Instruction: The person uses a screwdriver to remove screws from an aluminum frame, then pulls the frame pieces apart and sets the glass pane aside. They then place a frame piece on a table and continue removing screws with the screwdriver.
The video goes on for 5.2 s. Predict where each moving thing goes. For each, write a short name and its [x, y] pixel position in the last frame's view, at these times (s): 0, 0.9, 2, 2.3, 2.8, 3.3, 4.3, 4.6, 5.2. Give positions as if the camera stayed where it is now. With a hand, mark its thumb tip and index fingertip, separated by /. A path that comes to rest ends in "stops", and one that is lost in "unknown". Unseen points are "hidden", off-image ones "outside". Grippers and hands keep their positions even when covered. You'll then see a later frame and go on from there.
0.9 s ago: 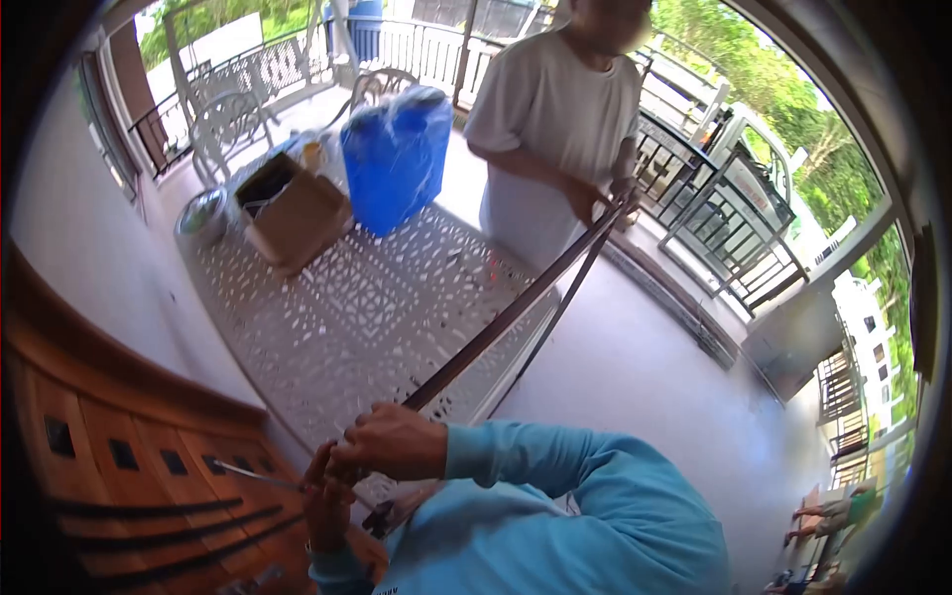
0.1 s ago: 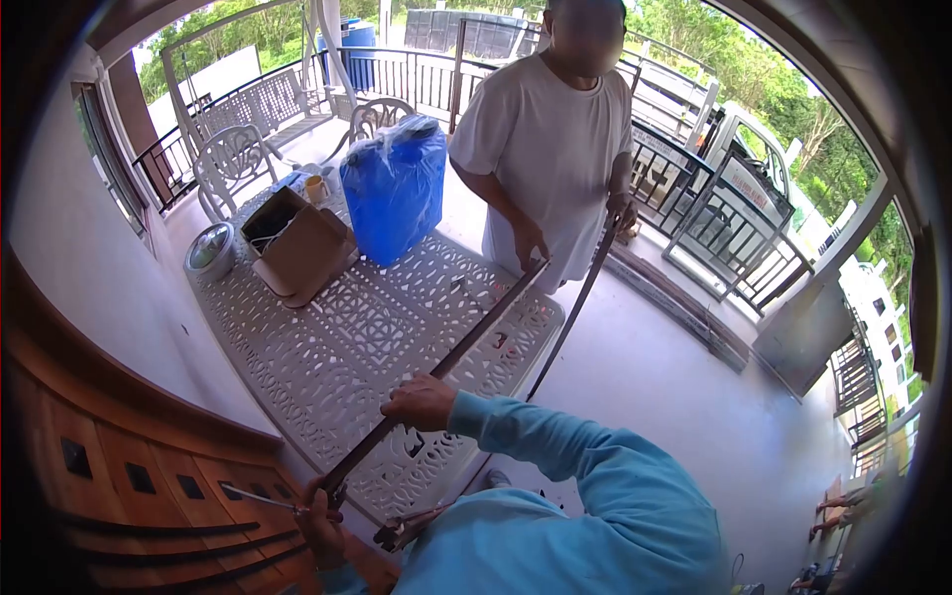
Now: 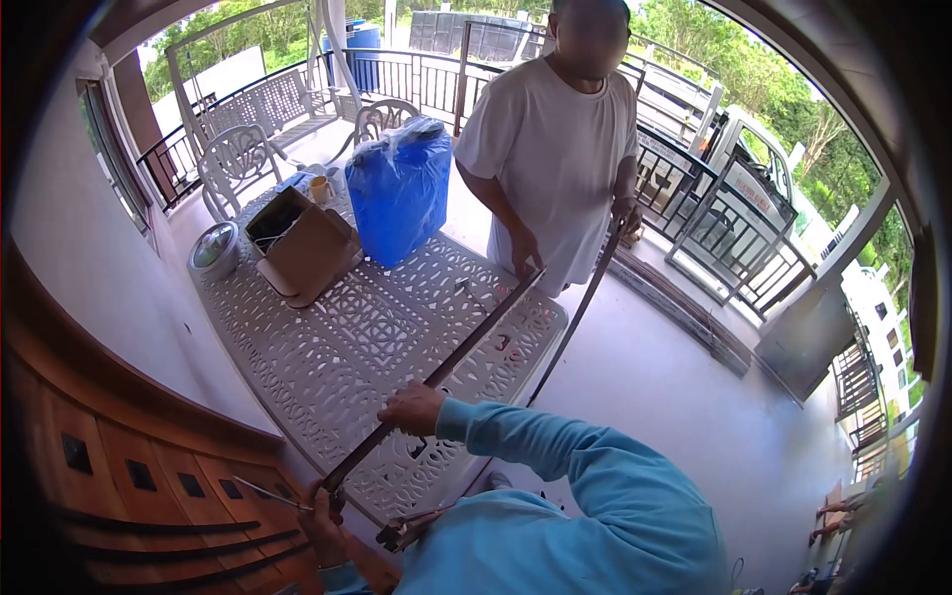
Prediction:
short dark aluminum frame strip: [442, 372] [431, 394] [445, 383] stops
red-handled screwdriver: [289, 503] [321, 541] [367, 434] [432, 448] [425, 489] [411, 503] [407, 501] [407, 501] [413, 496]
L-shaped dark aluminum frame: [534, 396] [531, 400] [554, 396] [562, 392] [557, 397] [551, 400] [551, 381] [551, 382] [550, 400]
left hand: [318, 492]/[324, 483] [344, 525]/[347, 527] [338, 491]/[357, 475] [369, 545]/[381, 511] [399, 540]/[388, 512] [392, 537]/[387, 515] [400, 531]/[394, 519] [394, 533]/[394, 521] [379, 527]/[380, 518]
right hand: [403, 422]/[391, 419] [408, 428]/[403, 425] [356, 405]/[353, 427] [401, 419]/[413, 436] [414, 512]/[404, 511] [413, 514]/[407, 514] [407, 510]/[406, 510] stops

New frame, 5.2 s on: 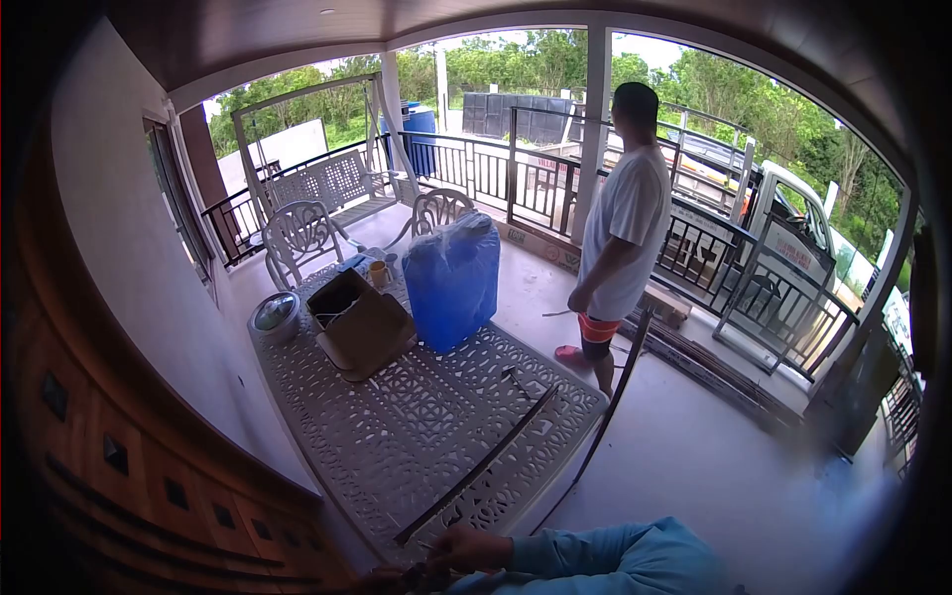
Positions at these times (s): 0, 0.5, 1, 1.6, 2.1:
red-handled screwdriver: [437, 553] [434, 560] [440, 560] [510, 495] hidden
L-shaped dark aluminum frame: [577, 479] [575, 483] [577, 483] [594, 476] [605, 474]
left hand: [402, 579]/[404, 571] [406, 576]/[406, 571] [405, 573]/[407, 568] [390, 579]/[400, 570] [357, 589]/[375, 574]
right hand: [427, 565]/[430, 569] [429, 566]/[434, 570] [427, 565]/[432, 570] [479, 490]/[481, 505] [550, 331]/[542, 281]

